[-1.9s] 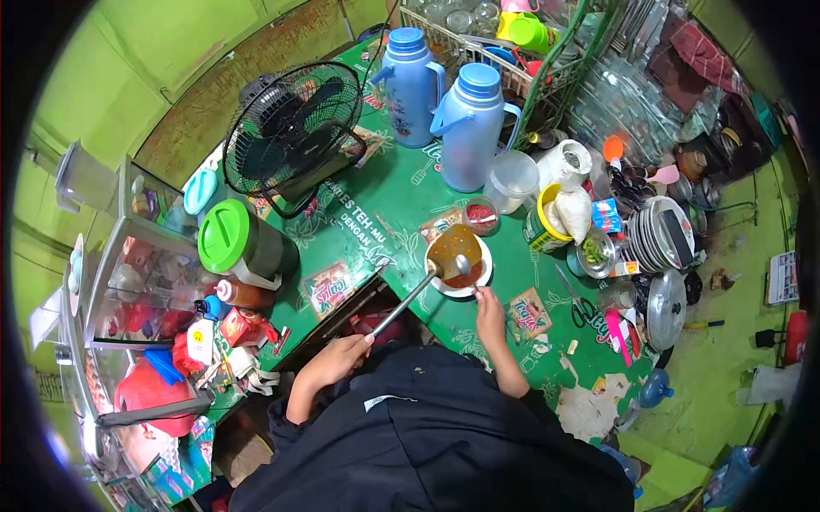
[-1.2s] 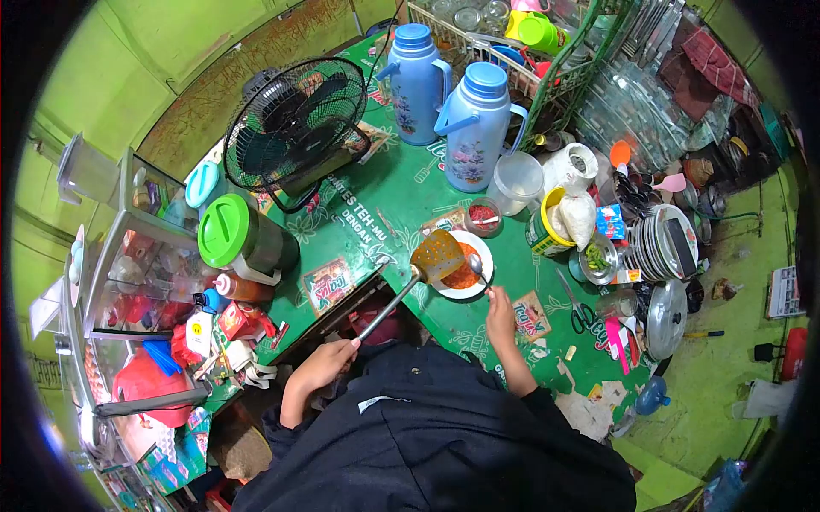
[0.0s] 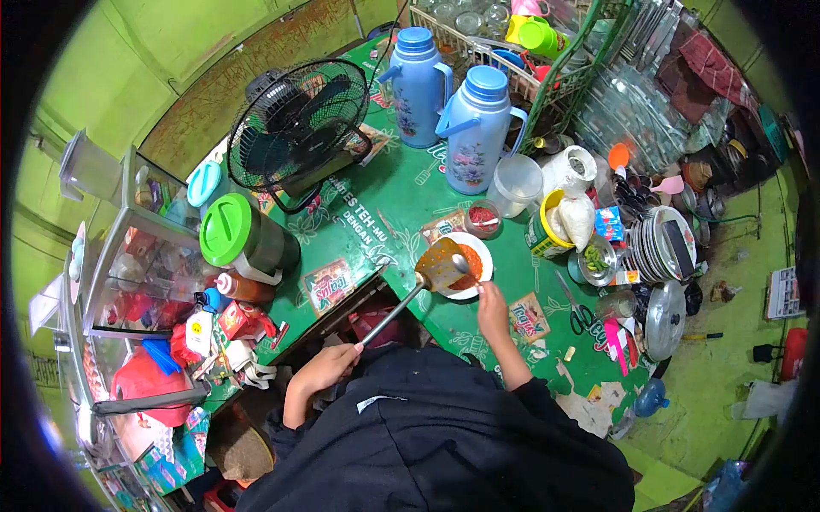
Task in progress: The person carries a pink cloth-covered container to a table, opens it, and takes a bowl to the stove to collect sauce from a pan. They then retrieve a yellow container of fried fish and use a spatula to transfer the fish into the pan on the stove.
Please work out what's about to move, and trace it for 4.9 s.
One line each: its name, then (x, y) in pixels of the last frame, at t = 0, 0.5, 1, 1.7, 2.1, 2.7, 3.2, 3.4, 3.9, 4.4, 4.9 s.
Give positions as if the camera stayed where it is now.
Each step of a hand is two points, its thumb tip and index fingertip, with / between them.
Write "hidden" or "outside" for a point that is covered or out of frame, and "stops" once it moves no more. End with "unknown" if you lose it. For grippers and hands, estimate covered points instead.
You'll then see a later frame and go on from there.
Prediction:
metal spoon: (468, 271) (445, 283) (481, 273) (477, 279) (465, 269) (478, 271) (480, 272) (464, 286) (458, 283) (478, 279) (455, 276)
left hand: (360, 347)/(353, 366) (360, 346)/(352, 367) (358, 347)/(349, 367) (357, 348)/(349, 365) (359, 347)/(350, 363) (362, 348)/(352, 365) (359, 347)/(352, 365) (359, 345)/(352, 363) (363, 342)/(354, 361) (362, 345)/(355, 354) (359, 349)/(349, 340)
right hand: (480, 290)/(480, 288) (470, 297)/(470, 293) (492, 294)/(492, 292) (490, 294)/(490, 291) (481, 288)/(482, 285) (488, 291)/(488, 290) (486, 296)/(487, 294) (482, 302)/(482, 299) (479, 302)/(479, 300) (495, 302)/(496, 300) (477, 294)/(479, 292)

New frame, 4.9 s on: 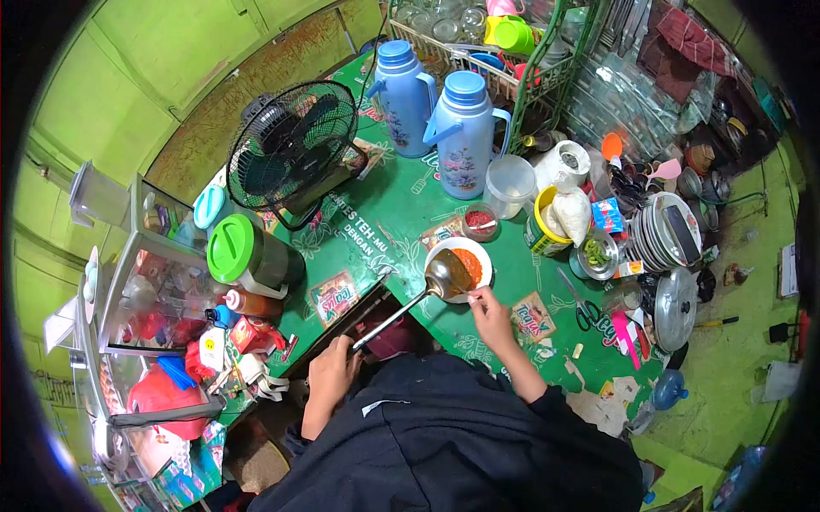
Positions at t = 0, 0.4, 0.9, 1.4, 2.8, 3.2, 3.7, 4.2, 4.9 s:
long metal slotted spatula: (414, 302) (414, 306) (413, 302) (410, 297) (406, 294) (404, 293) (407, 294) (386, 297) (476, 351)
metal spoon: (451, 280) (474, 272) (471, 275) (461, 282) (460, 287) (459, 290) (469, 274) (473, 284) (478, 294)
left hand: (360, 355)/(350, 347) (360, 356)/(350, 348) (358, 351)/(349, 343) (356, 347)/(347, 339) (356, 348)/(346, 339) (356, 348)/(345, 339) (358, 348)/(347, 340) (346, 354)/(333, 349) (407, 381)/(398, 371)
right hand: (474, 296)/(476, 294) (487, 292)/(490, 293) (483, 300)/(486, 301) (475, 306)/(479, 307) (475, 314)/(478, 311) (476, 316)/(479, 313) (480, 297)/(483, 294) (484, 296)/(487, 292) (443, 411)/(459, 400)

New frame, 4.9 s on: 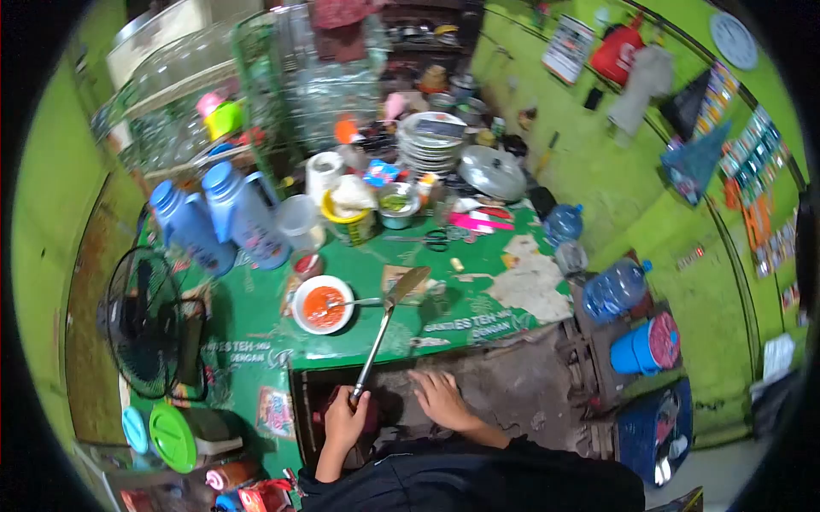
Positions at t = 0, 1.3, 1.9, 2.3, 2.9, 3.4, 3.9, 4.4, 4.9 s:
long metal slotted spatula: (382, 328) (609, 239) (564, 155) (521, 109) (444, 68) (383, 48) (335, 79) (299, 108) (296, 119)
left hand: (368, 395)/(357, 398) (639, 184)/(632, 179) (633, 88)/(622, 71) (559, 62)/(550, 57) (462, 42)/(457, 42) (415, 44)/(408, 48) (360, 97)/(357, 104) (321, 122)/(323, 132) (321, 127)/(322, 138)
right hand: (420, 389)/(417, 370) (628, 266)/(625, 279) (587, 170)/(589, 181) (543, 118)/(548, 126) (465, 73)/(470, 79) (401, 54)/(406, 55) (341, 83)/(346, 85) (314, 115)/(314, 115) (312, 122)/(311, 128)

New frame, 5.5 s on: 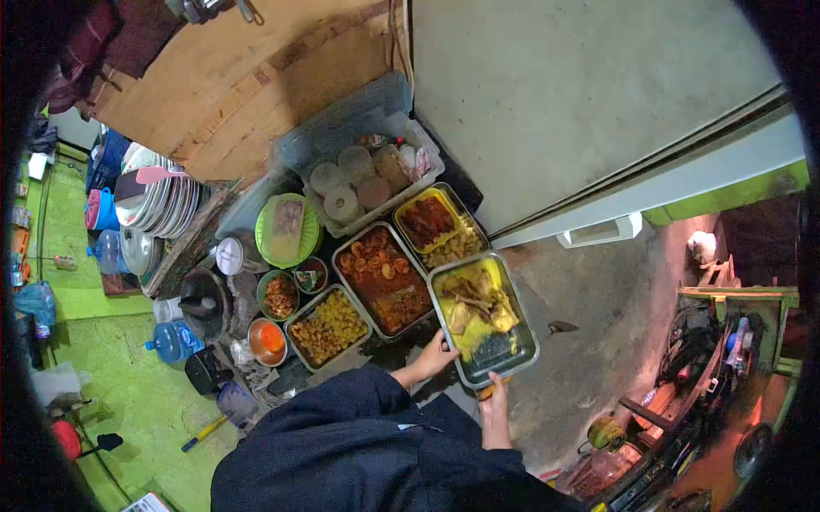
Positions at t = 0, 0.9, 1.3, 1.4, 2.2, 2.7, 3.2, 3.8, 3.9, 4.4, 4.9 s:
long metal slotted spatula: (542, 340) (563, 372) (560, 366) (560, 364) (525, 315) (508, 283) (507, 274) (510, 304) (526, 318) (591, 425) outside
metal tray of yellow chicken curry: (482, 317) (521, 340) (513, 338) (513, 336) (470, 295) (445, 265) (445, 247) stops
yellow square plastic container: (427, 220) (432, 218) (428, 232) (426, 237) (403, 311) (390, 339) (383, 343) (394, 334) (407, 337) (545, 393) (664, 480)
batch of fried fish in red sauce: (427, 220) (432, 218) (428, 230) (426, 236) (401, 307) (389, 336) (382, 339) (393, 330) (407, 335) (546, 392) (666, 478)
left hand: (459, 346)/(454, 327) (427, 237)/(427, 237) (418, 258)/(423, 256) (411, 262)/(416, 264) (386, 348)/(392, 322) (373, 378)/(374, 347) (368, 381)/(371, 351) (374, 371)/(375, 334) (379, 365)/(382, 332) (522, 362)/(524, 358) (660, 457)/(653, 456)
right hand: (490, 372)/(493, 363) (517, 396)/(514, 393) (511, 395)/(511, 393) (513, 393)/(512, 392) (478, 351)/(479, 344) (463, 315)/(466, 309) (466, 292)/(465, 287) (498, 306)/(483, 305) (508, 324)/(493, 324) (554, 446)/(544, 450) outside

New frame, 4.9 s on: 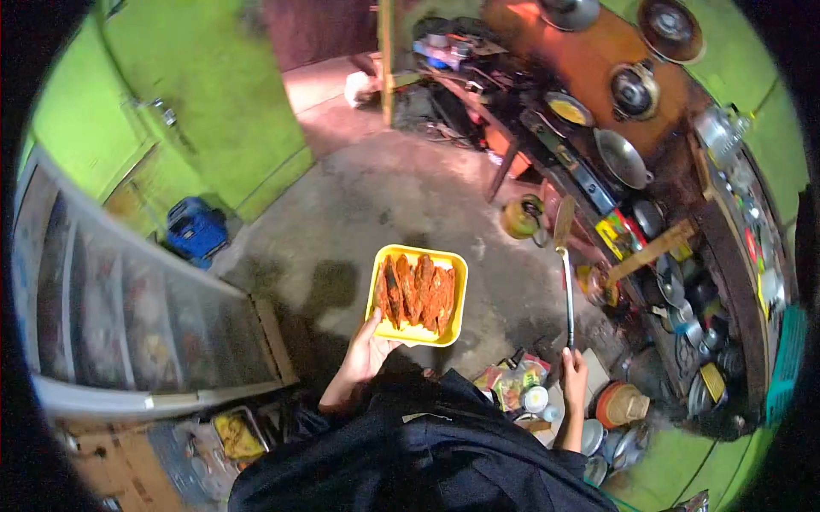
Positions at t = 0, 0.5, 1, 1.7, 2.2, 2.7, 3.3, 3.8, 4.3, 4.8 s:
long metal slotted spatula: (568, 279) (600, 166) (641, 175) (664, 137) (647, 144) (637, 165) (625, 161) (632, 175) (649, 172) (635, 155)
yellow square plastic container: (416, 296) (530, 207) (575, 171) (623, 149) (620, 140) (626, 144) (622, 140) (621, 129) (623, 131) (628, 133)
batch of fried fish in red sauce: (415, 292) (528, 206) (575, 168) (624, 148) (622, 138) (634, 132) (629, 132) (640, 137) (640, 129) (640, 129)
left hand: (373, 311)/(394, 301) (503, 206)/(504, 204) (555, 152)/(561, 165) (616, 144)/(613, 146) (614, 131)/(612, 136) (621, 129)/(616, 137) (618, 126)/(613, 133) (621, 125)/(615, 121) (620, 125)/(617, 121) (629, 131)/(628, 125)
right hand: (563, 350)/(562, 362) (558, 225)/(570, 234) (634, 215)/(636, 226) (683, 152)/(682, 151) (666, 157)/(666, 157) (651, 187)/(654, 186) (633, 181)/(637, 181) (637, 193)/(642, 195) (651, 189)/(654, 189) (639, 169)/(643, 171)

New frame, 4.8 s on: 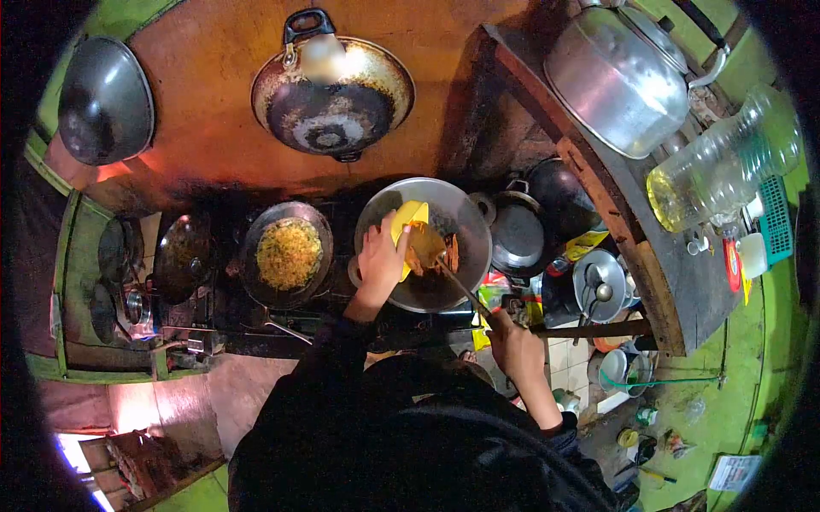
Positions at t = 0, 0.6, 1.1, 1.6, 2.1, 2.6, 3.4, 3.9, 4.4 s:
long metal slotted spatula: (459, 284) (459, 285) (491, 270) (440, 286) (434, 272) (431, 267) (487, 270) (438, 281) (427, 268)
yellow square plastic container: (407, 237) (378, 243) (372, 238) (390, 233) (391, 220) (392, 220) (376, 222) (404, 225) (410, 221)
left hand: (406, 231)/(390, 212) (369, 239)/(356, 222) (352, 239)/(341, 223) (368, 246)/(359, 225) (367, 239)/(358, 215) (368, 237)/(356, 216) (346, 235)/(341, 222) (373, 242)/(366, 224) (391, 243)/(376, 225)
right hand: (494, 334)/(502, 317) (506, 336)/(509, 325) (532, 325)/(540, 312) (502, 339)/(503, 331) (483, 333)/(486, 328) (469, 328)/(478, 322) (510, 340)/(515, 327) (485, 352)/(490, 345) (455, 339)/(464, 331)

